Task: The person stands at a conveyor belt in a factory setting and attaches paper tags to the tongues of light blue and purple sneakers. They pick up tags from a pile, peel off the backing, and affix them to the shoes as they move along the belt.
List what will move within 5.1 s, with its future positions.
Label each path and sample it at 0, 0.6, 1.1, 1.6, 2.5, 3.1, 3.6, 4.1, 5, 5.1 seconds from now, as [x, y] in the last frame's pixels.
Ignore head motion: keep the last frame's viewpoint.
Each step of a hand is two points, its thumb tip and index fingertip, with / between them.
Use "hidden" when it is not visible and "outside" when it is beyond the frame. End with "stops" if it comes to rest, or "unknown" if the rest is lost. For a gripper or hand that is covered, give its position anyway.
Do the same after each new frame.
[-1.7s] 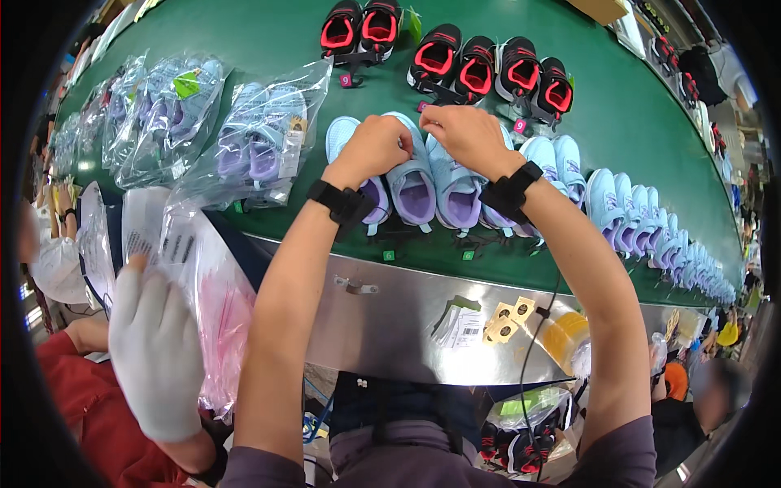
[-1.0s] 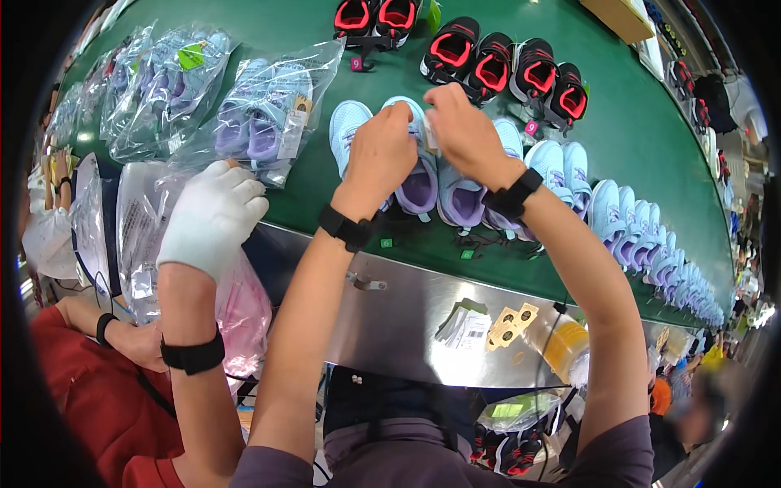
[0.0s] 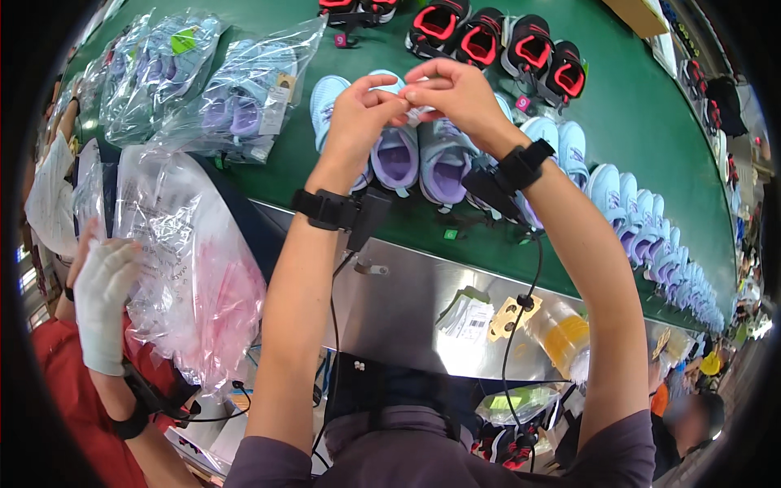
white barcode and gold tag bundle: [416, 113] [414, 113] [416, 112] [398, 84] stops
white barcode and gold tag bundle: hidden hidden hidden [528, 344] [570, 388] [607, 376] [609, 378] [606, 368] [573, 201] [569, 192]
left hand: [404, 105]/[395, 83] [399, 99]/[387, 81] [405, 105]/[393, 81] [499, 294]/[473, 301] [550, 375]/[549, 371] [593, 375]/[599, 374] [594, 363]/[596, 345] [592, 359]/[596, 343] [555, 141]/[552, 135] [546, 146]/[545, 145]
right hand: [409, 90]/[409, 81] [411, 89]/[414, 80] [421, 83]/[422, 81] [573, 329]/[571, 323] [571, 377]/[573, 372] [643, 423]/[641, 419] [601, 368]/[617, 357] [600, 357]/[618, 346] [577, 167]/[569, 157] [573, 160]/[564, 147]

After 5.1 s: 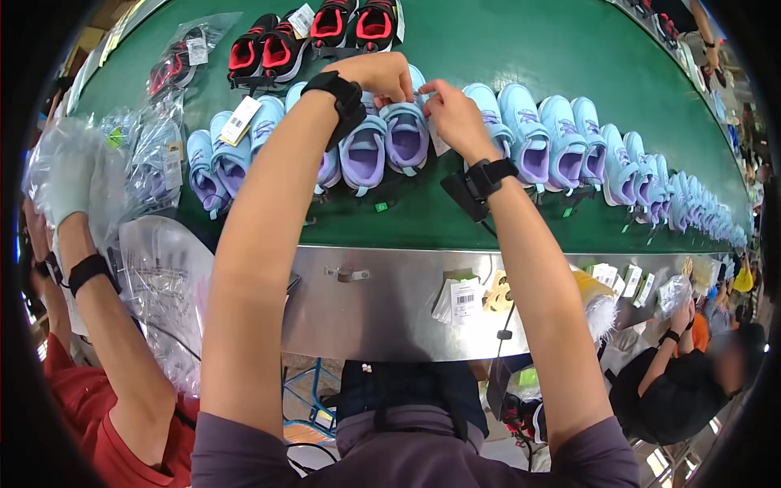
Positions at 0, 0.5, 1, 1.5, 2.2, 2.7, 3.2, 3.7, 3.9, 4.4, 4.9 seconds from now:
white barcode and gold tag bundle: [438, 135] [441, 127] [436, 90] [441, 101] [443, 105] [440, 107] stops
pair of light blue and purple sneakers: [278, 126] [278, 126] [278, 126] [278, 126] [278, 126] [278, 126] [278, 126] [355, 67] [632, 157] [554, 313] [445, 313]
pair of light blue and purple sneakers: [509, 129] [509, 129] [509, 129] [509, 129] [509, 129] [509, 129] [509, 129] [509, 129] [498, 136] [422, 278] [390, 334]
left hand: [398, 102]/[404, 101] [407, 92]/[409, 89] [422, 84]/[423, 72] [416, 60]/[423, 59] [432, 71]/[419, 42] [434, 78]/[425, 54] [327, 205]/[315, 200] [390, 223]/[393, 216] [531, 188]/[517, 157] [447, 328]/[437, 326] [465, 403]/[474, 398]
right hand: [434, 101]/[424, 93] [438, 96]/[429, 96] [447, 74]/[452, 65] [451, 67]/[440, 64] [446, 64]/[443, 55] [442, 69]/[446, 57] [303, 185]/[281, 170] outside/[379, 21] [713, 201]/[689, 165] [542, 388]/[561, 363] [454, 374]/[462, 359]

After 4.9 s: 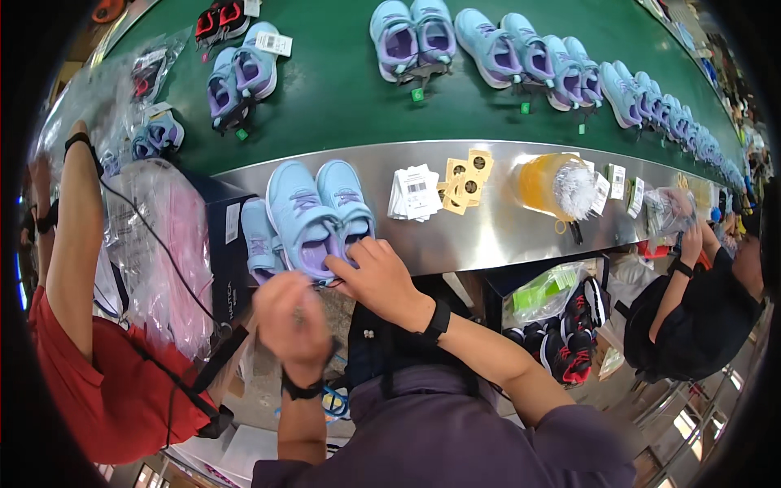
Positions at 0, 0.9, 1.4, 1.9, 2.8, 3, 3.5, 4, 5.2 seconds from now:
white barcode and gold tag bundle: [419, 192] [419, 192] [430, 192] [513, 220] [550, 211] [553, 214] [584, 123] [501, 1] [404, 19]
pair of light blue and purple sneakers: [320, 220] [367, 206] stops
left hand: [300, 288]/[301, 276] [434, 190]/[411, 184] [425, 180]/[419, 185] [520, 200]/[518, 188] [561, 193]/[561, 177] [569, 194]/[567, 177] [618, 171]/[634, 153] outside outside
right hand: [338, 287]/[333, 261] [485, 176]/[488, 159] [499, 179]/[507, 173] [565, 232]/[558, 232] [597, 210]/[603, 188] [583, 207]/[599, 181] [634, 153]/[621, 137] outside outside

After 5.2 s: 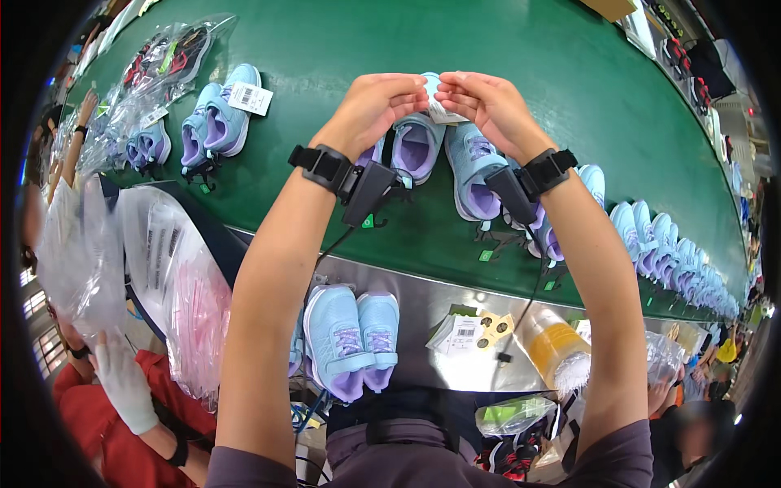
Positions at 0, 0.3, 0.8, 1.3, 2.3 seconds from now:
white barcode and gold tag bundle: [444, 110] [441, 108] [431, 107] [432, 102] [380, 89]
white barcode tag: [464, 334] [464, 334] [464, 334] [464, 334] [439, 321]
left hand: [418, 83]/[425, 81] [422, 86]/[422, 77] [419, 95]/[405, 72] [430, 93]/[401, 60] [434, 303]/[434, 301]
right hand: [459, 74]/[444, 80] [448, 79]/[439, 77] [427, 83]/[425, 75] [451, 89]/[460, 80] [490, 308]/[506, 298]

